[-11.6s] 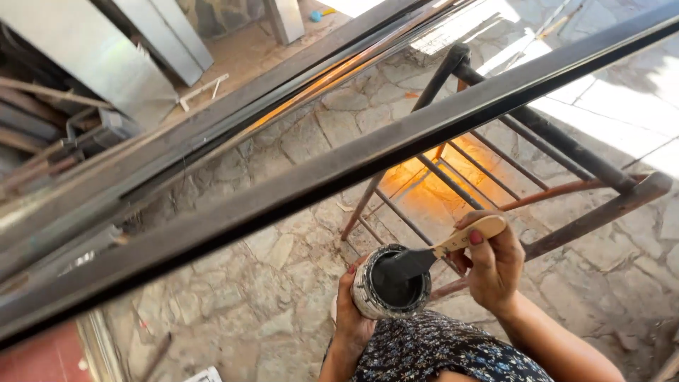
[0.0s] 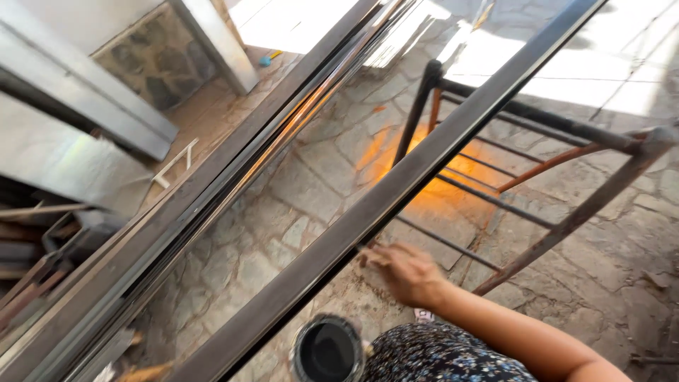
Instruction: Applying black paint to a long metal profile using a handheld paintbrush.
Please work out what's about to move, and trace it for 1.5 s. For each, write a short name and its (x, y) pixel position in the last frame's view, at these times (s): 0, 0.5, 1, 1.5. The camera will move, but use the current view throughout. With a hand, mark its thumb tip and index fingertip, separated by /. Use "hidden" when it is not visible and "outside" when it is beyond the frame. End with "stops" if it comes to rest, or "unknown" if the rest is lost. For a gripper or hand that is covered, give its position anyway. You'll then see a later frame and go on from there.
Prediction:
wooden-handled paintbrush: (367, 253) (459, 308) (349, 324) (370, 307)
right hand: (376, 264)/(368, 247) (513, 310)/(500, 293) (363, 319)/(359, 305) (380, 302)/(374, 288)

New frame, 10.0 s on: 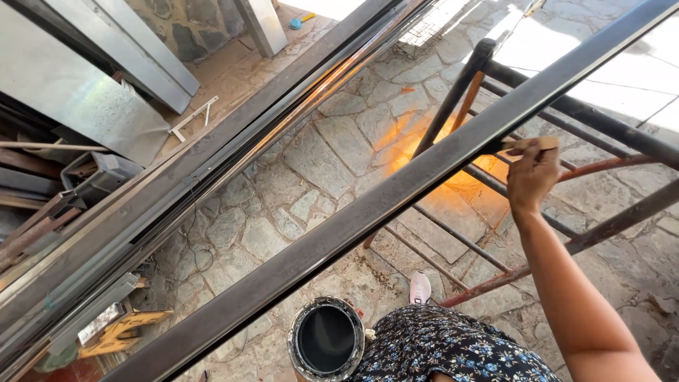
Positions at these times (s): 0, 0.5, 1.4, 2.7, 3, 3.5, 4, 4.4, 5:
can of black paint: hidden (359, 295) (369, 304) (322, 355) outside outside outside (284, 378) (292, 359)
wooden-handled paintbrush: (516, 146) (537, 270) (387, 311) (360, 246) (344, 246) (362, 236) (379, 227) (373, 227) (392, 228)
right hand: (540, 141)/(527, 145) (567, 266)/(604, 278) (396, 312)/(384, 299) (381, 232)/(373, 238) (349, 236)/(344, 237) (362, 222)/(359, 232) (384, 212)/(381, 221) (377, 216)/(372, 222) (399, 240)/(395, 225)

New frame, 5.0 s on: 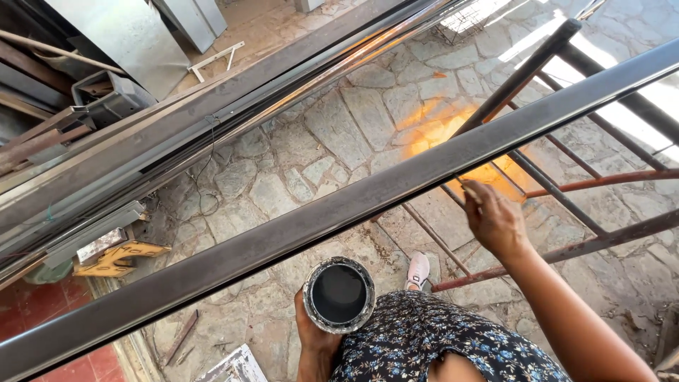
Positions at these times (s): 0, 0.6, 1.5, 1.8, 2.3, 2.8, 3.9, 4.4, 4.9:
can of black paint: (338, 295) (305, 338) (309, 368) (315, 371) (328, 379) outside (214, 381) (264, 348) (267, 361)
wooden-handled paintbrush: (463, 185) (319, 256) (302, 267) (320, 244) (414, 216) (299, 262) (385, 229) (318, 348) outside
left hand: (303, 287)/(329, 274) (266, 331)/(295, 314) (270, 361)/(286, 338) (288, 379)/(282, 361) outside/(310, 358) outside/(237, 373) (173, 378)/(206, 353) (224, 342)/(242, 326) (224, 361)/(241, 341)
right hand: (467, 198)/(467, 182) (325, 268)/(318, 249) (306, 274)/(298, 259) (328, 245)/(325, 241) (411, 215)/(413, 209) (294, 277)/(290, 250) (404, 230)/(404, 231) (349, 337)/(347, 318) (260, 380)/(258, 362)

